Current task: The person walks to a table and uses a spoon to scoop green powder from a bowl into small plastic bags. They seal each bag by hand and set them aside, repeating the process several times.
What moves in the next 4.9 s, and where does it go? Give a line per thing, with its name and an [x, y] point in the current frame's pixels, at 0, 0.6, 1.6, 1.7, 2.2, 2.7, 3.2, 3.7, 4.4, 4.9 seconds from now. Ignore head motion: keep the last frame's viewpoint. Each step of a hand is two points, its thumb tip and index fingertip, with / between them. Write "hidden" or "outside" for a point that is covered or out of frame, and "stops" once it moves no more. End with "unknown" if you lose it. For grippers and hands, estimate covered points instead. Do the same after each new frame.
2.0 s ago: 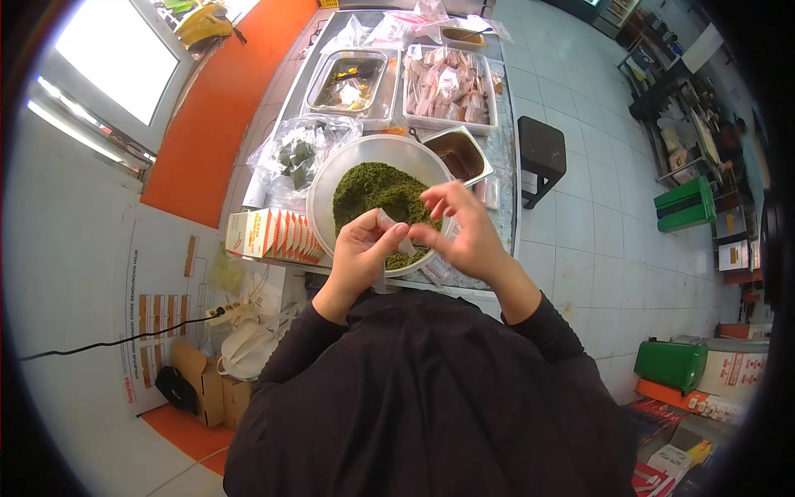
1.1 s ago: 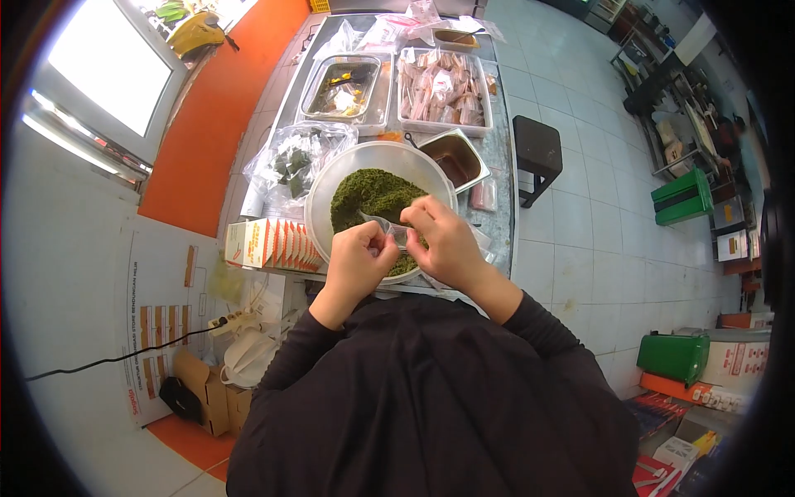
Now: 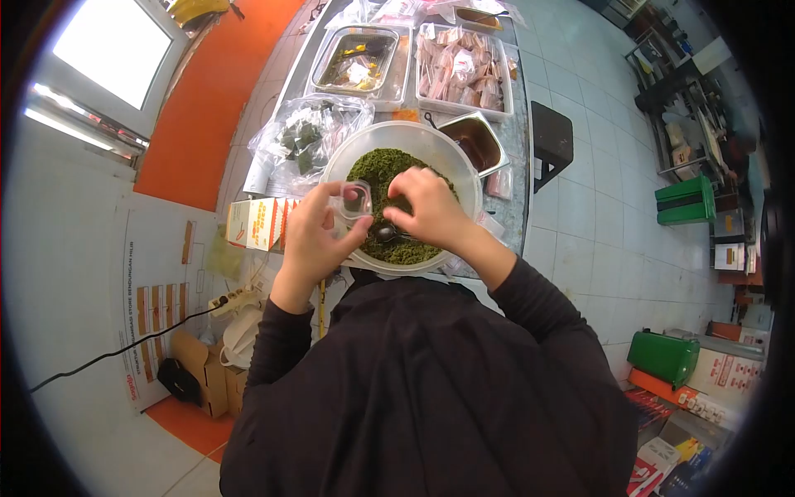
metal spoon: [391, 234] hidden [408, 197] [411, 171] [403, 236] stops
small clear zip bag: [354, 201] [344, 198] [390, 209] [383, 204] [384, 200] [394, 201] [389, 192] [302, 153] stops
small clear zip bag: hidden hidden hidden hidden hidden hidden hidden hidden [435, 198] [439, 225]
bunch of empty clear zip bags: hidden hidden hidden hidden [370, 271] [375, 266] [362, 231] [353, 203] [390, 257] [410, 269]
left hand: [365, 223]/[351, 192] [343, 217]/[329, 172] [410, 235]/[396, 195] [401, 229]/[387, 193] [388, 211]/[390, 194] [387, 206]/[392, 207] [359, 172]/[360, 171] [341, 144]/[341, 134] [411, 204]/[418, 202] [442, 221]/[432, 229]
right hand: [393, 215]/[396, 198] [390, 213]/[391, 212] [447, 199]/[435, 191] [457, 192]/[447, 180] [418, 226]/[420, 219] [425, 210]/[425, 208] [428, 202]/[428, 201] [389, 211]/[403, 203] [462, 186]/[446, 195] [435, 246]/[445, 232]

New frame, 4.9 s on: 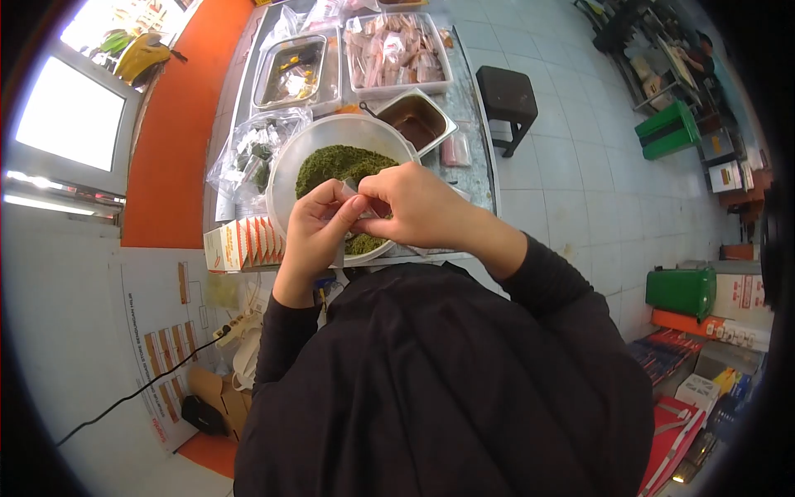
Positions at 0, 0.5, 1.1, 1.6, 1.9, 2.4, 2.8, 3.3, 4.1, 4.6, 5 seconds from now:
metal spoon: [355, 225] [355, 225] [355, 225] [350, 230] [355, 227] [363, 222] [341, 180] hidden hidden [346, 222] [346, 222]
small clear zip bag: [358, 203] [342, 177] [332, 206] [304, 195] [311, 196] [324, 201] [349, 208] [342, 194] [358, 217] [255, 170] [255, 170]
bunch of empty clear zip bags: [339, 252] hidden hidden [241, 215] [243, 216] hidden hidden hidden hidden hidden [286, 196]
left hand: [359, 198]/[353, 209] [337, 198]/[325, 210] [321, 205]/[302, 168] [275, 205]/[245, 168] [277, 208]/[251, 172] [299, 214]/[274, 176] [337, 219]/[316, 177] [339, 206]/[304, 167] [309, 197]/[312, 195] [221, 150]/[203, 145] [263, 154]/[268, 144]
right hand: [358, 224]/[368, 207] [363, 183]/[362, 173] [320, 188]/[320, 175] [361, 220]/[361, 217] [334, 204]/[334, 203] [367, 211]/[358, 215] [363, 167]/[347, 167] [338, 199]/[335, 182] [318, 193]/[327, 192] [326, 150]/[336, 153] [294, 196]/[302, 188]

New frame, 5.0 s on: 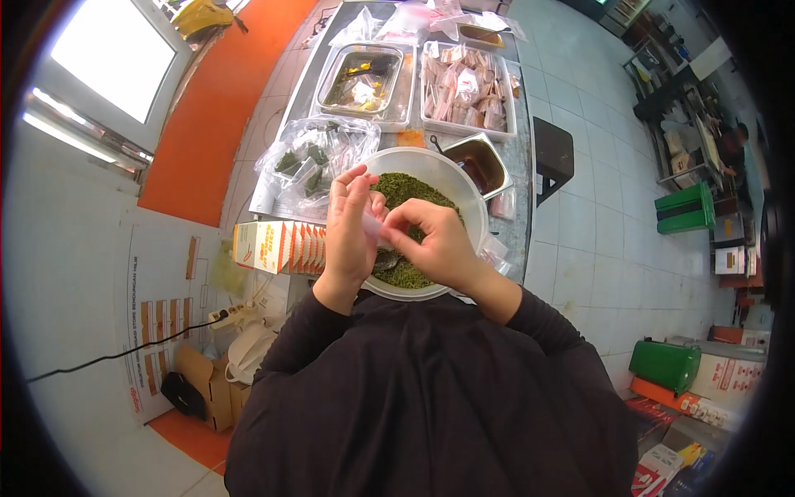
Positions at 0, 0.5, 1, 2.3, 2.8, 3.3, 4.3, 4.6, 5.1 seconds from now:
metal spoon: [389, 263] [389, 263] [389, 263] [389, 263] [399, 260] [412, 256] [361, 266] stops
small clear zip bag: [376, 229] [429, 219] [447, 263] [339, 238] [313, 226] [358, 236] [386, 240] [387, 247] [355, 216]
bunch of empty clear zip bags: [370, 227] [397, 283] hidden hidden [291, 246] hidden hidden hidden hidden
left hand: [360, 179]/[359, 165] [413, 228]/[426, 226] [448, 250]/[442, 256] [354, 246]/[343, 211] [330, 246]/[310, 195] [366, 253]/[360, 204] [379, 241]/[379, 214] [369, 235]/[374, 234] [328, 197]/[331, 197]
right hand: [384, 233]/[390, 225] [461, 215]/[446, 224] [446, 280]/[459, 248] [384, 236]/[383, 227] [403, 235]/[401, 235] [437, 251]/[425, 255] [396, 245]/[396, 233] [402, 245]/[405, 244] [415, 242]/[419, 243]

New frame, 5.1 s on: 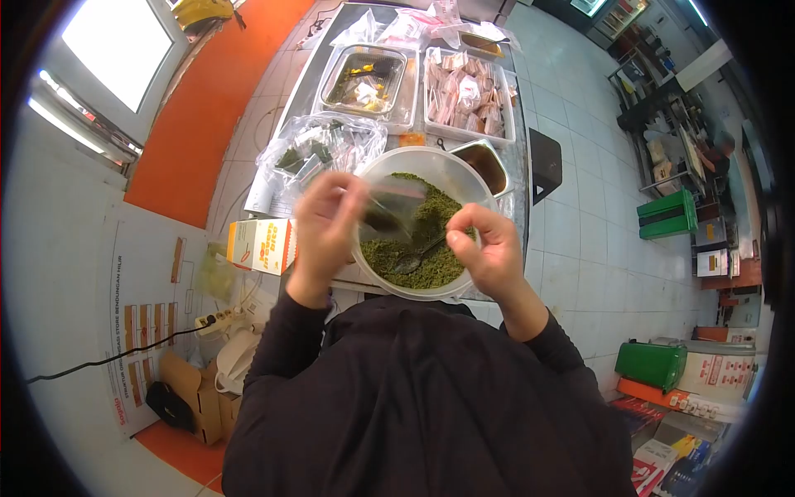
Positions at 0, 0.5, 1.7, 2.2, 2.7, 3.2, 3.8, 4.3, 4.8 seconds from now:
small clear zip bag: [390, 209] [317, 172] stops
small clear zip bag: hidden [381, 232] [410, 210] [400, 231] [407, 236] [410, 219] [411, 239] [379, 229] [394, 230]
bunch of empty clear zip bags: hidden [375, 229] [373, 274] hidden hidden hidden hidden [347, 245] [365, 242]
left hand: [361, 187]/[363, 188] [372, 182]/[377, 168] [385, 216]/[390, 208] [402, 225]/[397, 235] [408, 241]/[402, 256] [403, 231]/[389, 242] [414, 259]/[419, 216] [384, 251]/[377, 203] [400, 253]/[390, 195]
right hand: [451, 236]/[453, 238] [396, 240]/[405, 230] [433, 202]/[419, 214] [398, 257]/[407, 233] [400, 264]/[407, 259] [424, 232]/[433, 236] [411, 244]/[412, 223] [425, 250]/[424, 248] [430, 264]/[425, 266]

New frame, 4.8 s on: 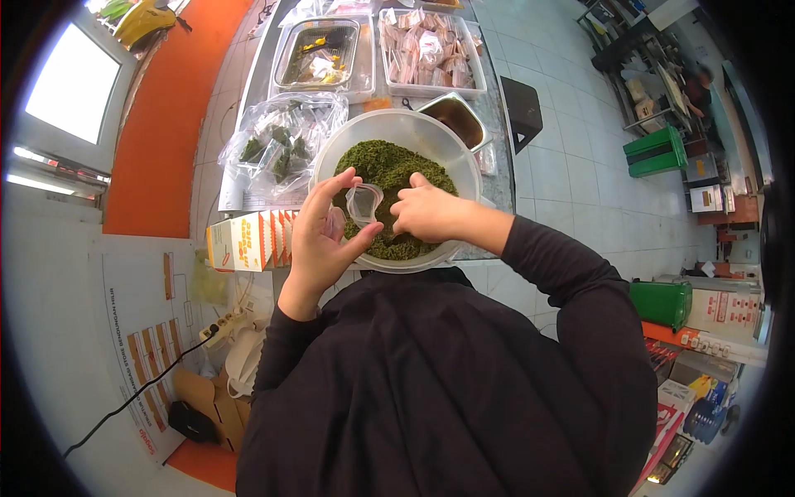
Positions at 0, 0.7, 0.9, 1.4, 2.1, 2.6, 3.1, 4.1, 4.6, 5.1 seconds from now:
metal spoon: hidden [410, 213] [414, 183] [396, 195] [368, 228] stops
small clear zip bag: [363, 204] [366, 208] [368, 216] [363, 195] [380, 199] [331, 172] [275, 150] stops
small clear zip bag: hidden hidden hidden hidden hidden hidden [334, 184] [361, 189] [384, 206] [387, 193]
bunch of empty clear zip bags: [333, 224] [338, 224] [337, 221] [335, 212] hidden hidden [326, 179] hidden hidden hidden
left hand: [374, 227]/[351, 167] [375, 228]/[358, 171] [385, 237]/[370, 173] [383, 219]/[350, 157] [358, 190]/[359, 194] [288, 149]/[292, 153] [325, 159]/[323, 132] [364, 182]/[360, 199] [394, 200]/[381, 217] [396, 204]/[375, 176]
right hand: [413, 231]/[408, 234] [427, 212]/[417, 213] [439, 187]/[422, 181] [413, 200]/[403, 169] [397, 191]/[398, 193] [404, 180]/[406, 187] [350, 196]/[359, 185] [386, 187]/[409, 158] [395, 211]/[403, 209] [397, 193]/[395, 184]

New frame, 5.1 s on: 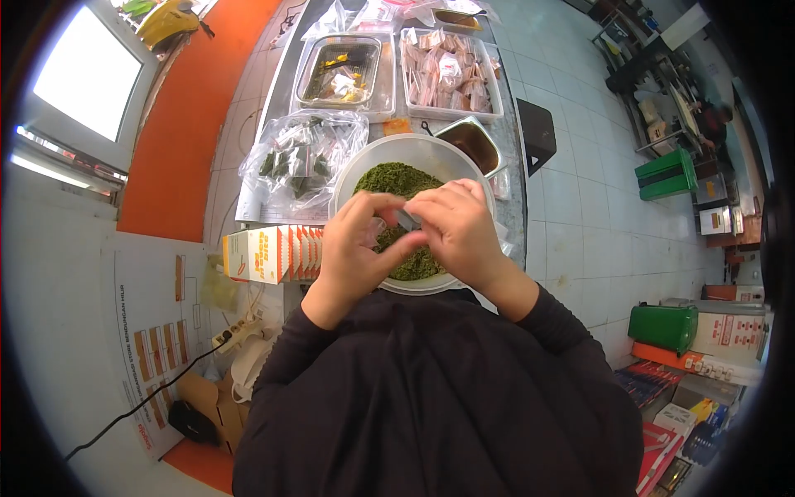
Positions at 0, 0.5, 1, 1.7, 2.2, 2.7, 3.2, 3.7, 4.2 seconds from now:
metal spoon: [390, 256] [390, 256] [399, 244] [414, 228] [428, 213] [442, 181] [405, 258] stops
small clear zip bag: [407, 220] [364, 221] [343, 224] [380, 223] [376, 229] [390, 222] [400, 225] [394, 252] [297, 167]
bunch of empty clear zip bags: hidden hidden [314, 248] [351, 240] [348, 237] [358, 234] [362, 240] [366, 247] hidden
left hand: [415, 231]/[397, 204] [382, 232]/[362, 196] [362, 243]/[332, 194] [395, 248]/[368, 191] [390, 249]/[358, 191] [402, 244]/[371, 180] [383, 216]/[388, 209] [394, 237]/[390, 240] [296, 160]/[285, 149]
right hand: [416, 220]/[415, 211] [403, 216]/[401, 210] [417, 229]/[413, 226] [415, 240]/[418, 239] [450, 213]/[437, 209] [469, 194]/[456, 176] [417, 223]/[415, 218] [407, 243]/[412, 245] [433, 219]/[433, 217]

